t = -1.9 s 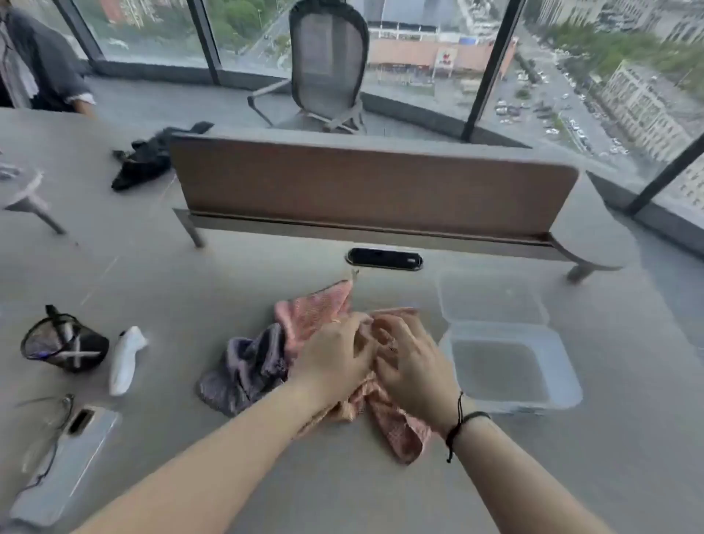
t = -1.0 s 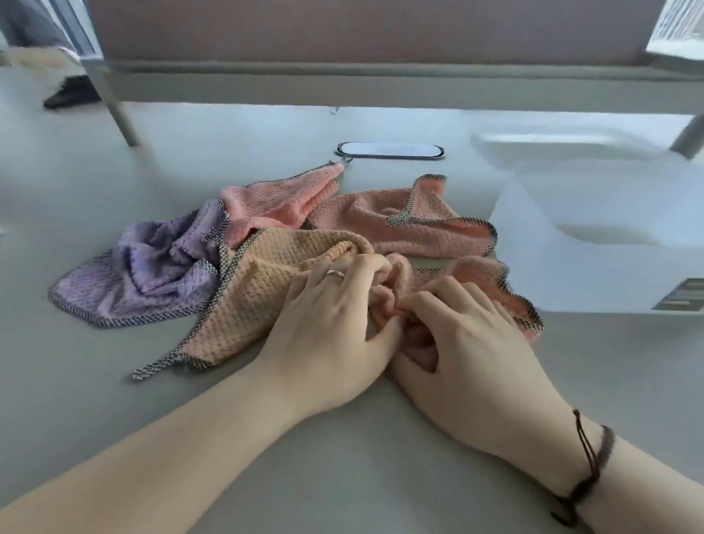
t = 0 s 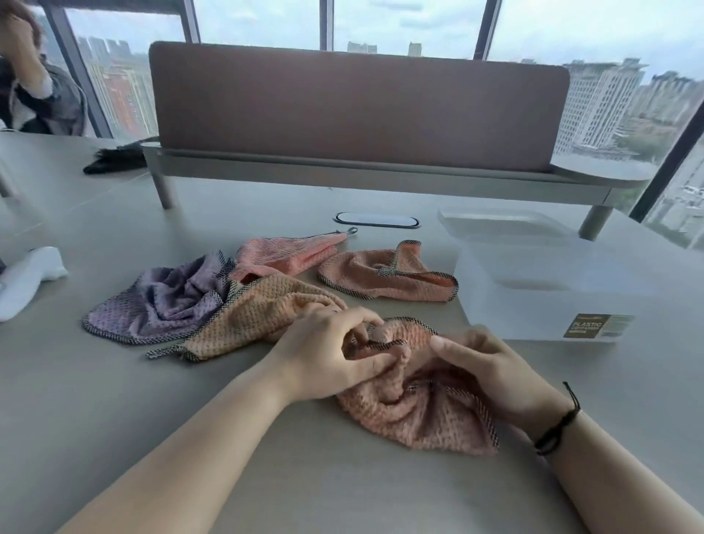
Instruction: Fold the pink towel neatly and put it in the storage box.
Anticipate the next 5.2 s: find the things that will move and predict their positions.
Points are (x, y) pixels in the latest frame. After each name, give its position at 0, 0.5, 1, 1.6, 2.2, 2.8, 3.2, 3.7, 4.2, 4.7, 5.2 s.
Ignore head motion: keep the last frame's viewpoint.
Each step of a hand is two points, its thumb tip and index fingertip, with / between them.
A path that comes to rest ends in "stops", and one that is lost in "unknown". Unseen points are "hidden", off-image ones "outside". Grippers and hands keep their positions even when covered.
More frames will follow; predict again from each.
pink towel with checkered trim: (416, 391) (413, 368) (435, 399) (415, 350) (519, 341) (395, 420) (404, 423) (410, 440) (408, 438) (413, 444) (408, 428)
left hand: (397, 359)/(385, 327) (350, 311)/(365, 291) (387, 369)/(376, 334) (336, 293)/(333, 287) (325, 211)/(322, 202) (327, 321)/(321, 320) (309, 335)/(312, 325) (313, 383)/(316, 367) (306, 367)/(312, 362) (333, 397)/(337, 379) outside/(394, 466)
right hand: (428, 347)/(409, 373) (412, 366)/(397, 310) (432, 353)/(437, 354) (432, 330)/(466, 334) (635, 295)/(615, 261) (457, 355)/(470, 354) (480, 352)/(479, 352) (480, 386)/(485, 379) (479, 385)/(483, 378) (474, 415)/(479, 405) (444, 482)/(452, 487)

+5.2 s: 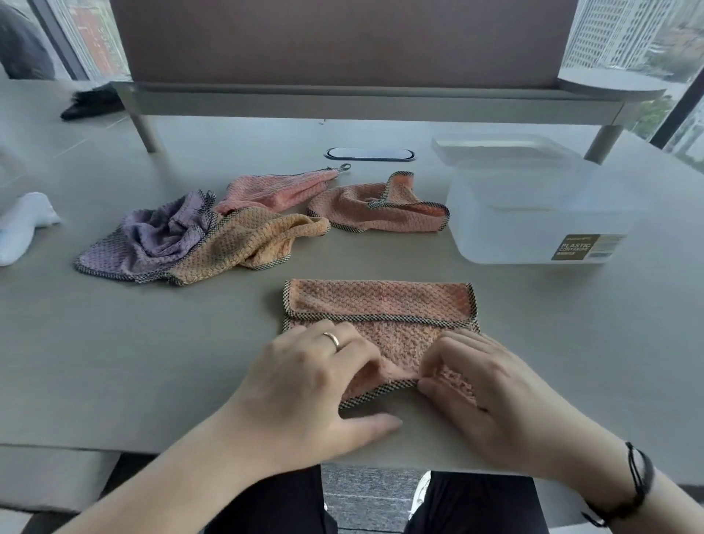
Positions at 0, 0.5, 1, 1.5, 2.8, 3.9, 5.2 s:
pink towel with checkered trim: (383, 336) (383, 328) (382, 322) (375, 325) (394, 363) (389, 357) (384, 334)
left hand: (402, 427)/(376, 374) (310, 334)/(317, 336) (312, 319)/(311, 329) (308, 327)/(299, 324) (387, 415)/(404, 357) (359, 430)/(361, 416) (366, 384)/(373, 366)
right hand: (419, 383)/(427, 388) (440, 408)/(430, 354) (433, 363)/(446, 344) (469, 334)/(488, 356) (408, 395)/(407, 295) (435, 451)/(418, 422) (412, 385)/(402, 366)

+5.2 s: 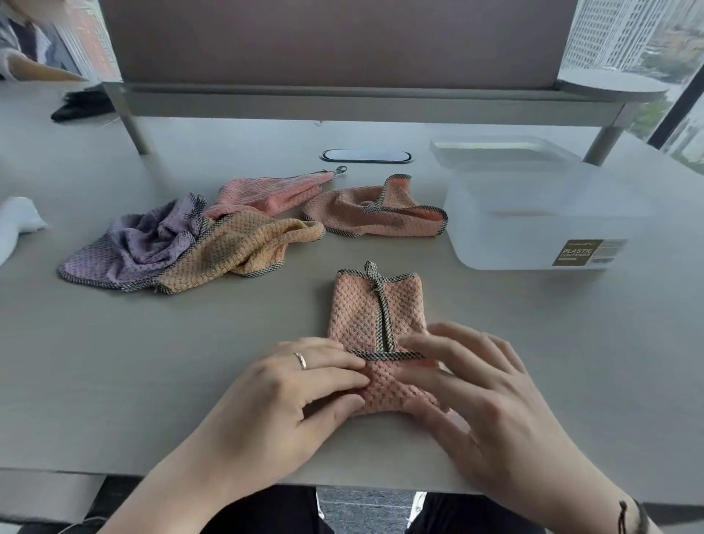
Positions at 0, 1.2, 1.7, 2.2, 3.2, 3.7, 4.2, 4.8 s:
pink towel with checkered trim: (380, 347) (384, 346) (385, 351) (387, 353) (385, 334) (387, 335) (385, 337) (381, 325)
left hand: (360, 400)/(368, 380) (339, 407)/(361, 373) (356, 434)/(363, 390) (349, 419)/(366, 385) (365, 332)/(353, 319) (373, 372)/(375, 346) (343, 376)/(370, 330) (363, 300)/(334, 284)
right hand: (409, 401)/(398, 380) (424, 423)/(412, 377) (424, 439)/(413, 384) (411, 455)/(412, 398) (413, 342)/(425, 322) (413, 343)/(411, 333) (425, 363)/(423, 342) (399, 314)/(418, 303)

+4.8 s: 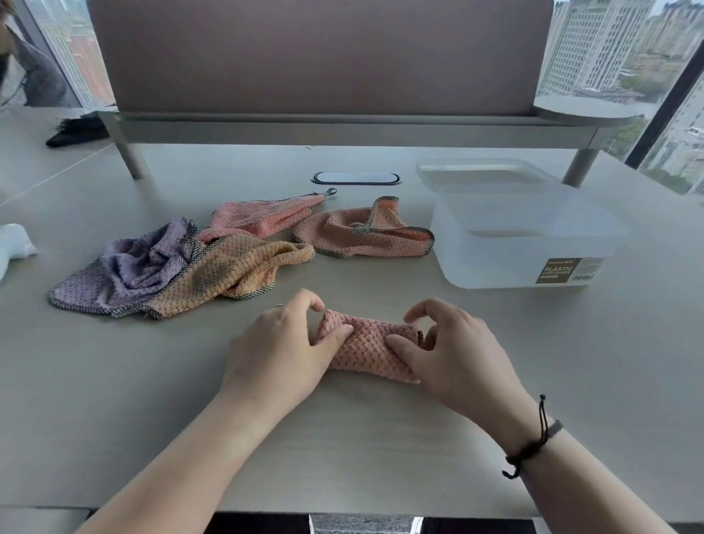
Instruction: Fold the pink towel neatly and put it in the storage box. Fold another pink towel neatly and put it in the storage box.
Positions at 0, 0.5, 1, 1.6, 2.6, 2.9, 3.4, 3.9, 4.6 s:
pink towel with checkered trim: (370, 346) (369, 351) (370, 353) (392, 362) (468, 221) stops
pink towel with checkered trim: (364, 232) (364, 232) (364, 232) (364, 232) (364, 232) (361, 222) (368, 257) (354, 322) (354, 364)
left hand: (351, 322)/(322, 306) (377, 346)/(370, 312) (377, 359)/(377, 303) (384, 353)/(371, 297) (449, 220)/(438, 201) (433, 231)/(435, 212) (396, 297)/(394, 292) (377, 343)/(386, 327) (384, 308)/(386, 309)
right hand: (386, 334)/(406, 323) (373, 364)/(422, 376) (378, 368)/(382, 337) (388, 387)/(419, 343) (472, 242)/(456, 226) (469, 233)/(473, 242) (387, 308)/(377, 277) (402, 350)/(419, 350) (427, 315)/(428, 320)

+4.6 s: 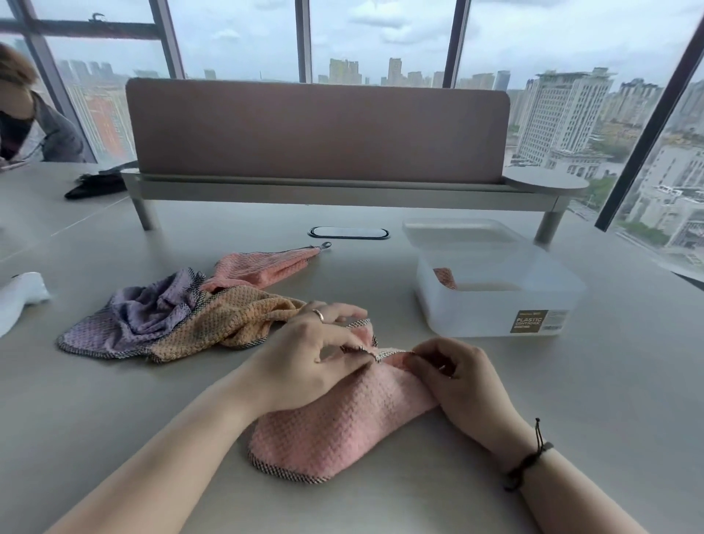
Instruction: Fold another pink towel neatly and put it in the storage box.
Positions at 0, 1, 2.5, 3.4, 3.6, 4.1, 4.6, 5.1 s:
pink towel with checkered trim: (341, 407) (360, 344) (353, 427) (354, 435) (353, 437) (351, 436) (353, 432) (358, 404)
left hand: (368, 354)/(371, 355) (261, 271)/(259, 259) (275, 338)/(279, 350) (291, 371)/(276, 377) (337, 384)/(341, 337) (353, 414)/(354, 352) (353, 411)/(355, 370) (353, 491)/(336, 454)
right hand: (409, 361)/(409, 366) (516, 265)/(494, 284) (425, 339)/(433, 351) (425, 372)/(433, 358) (368, 371)/(373, 340) (347, 419)/(363, 349) (361, 420)/(360, 380) (343, 468)/(358, 465)

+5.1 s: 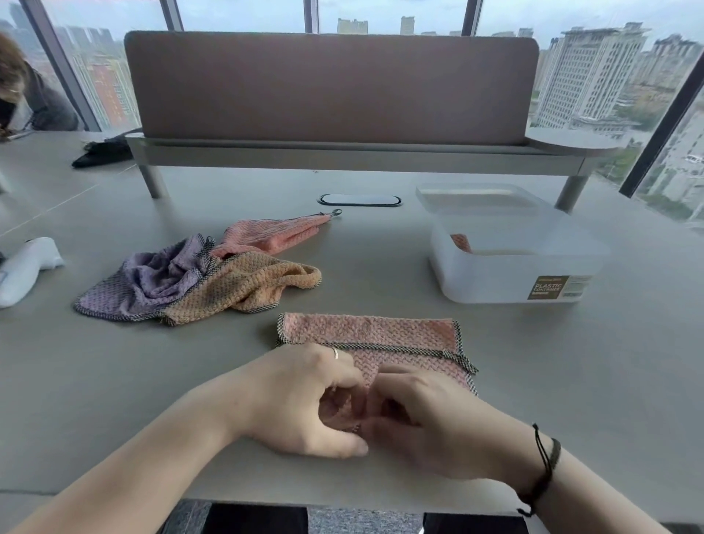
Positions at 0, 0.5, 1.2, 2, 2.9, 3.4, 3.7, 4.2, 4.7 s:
left hand: (369, 446)/(352, 412) (324, 354)/(328, 343) (317, 348)/(320, 349) (369, 391)/(372, 349) (370, 370)/(367, 314) (377, 379)/(371, 314) (382, 378)/(377, 315) (380, 337)/(363, 284) (372, 332)/(367, 291)
right hand: (360, 425)/(374, 422) (410, 381)/(395, 363) (419, 355)/(425, 350) (374, 389)/(373, 305) (390, 423)/(381, 404) (398, 427)/(408, 423) (384, 366)/(379, 329) (348, 384)/(369, 294) (383, 328)/(376, 299)

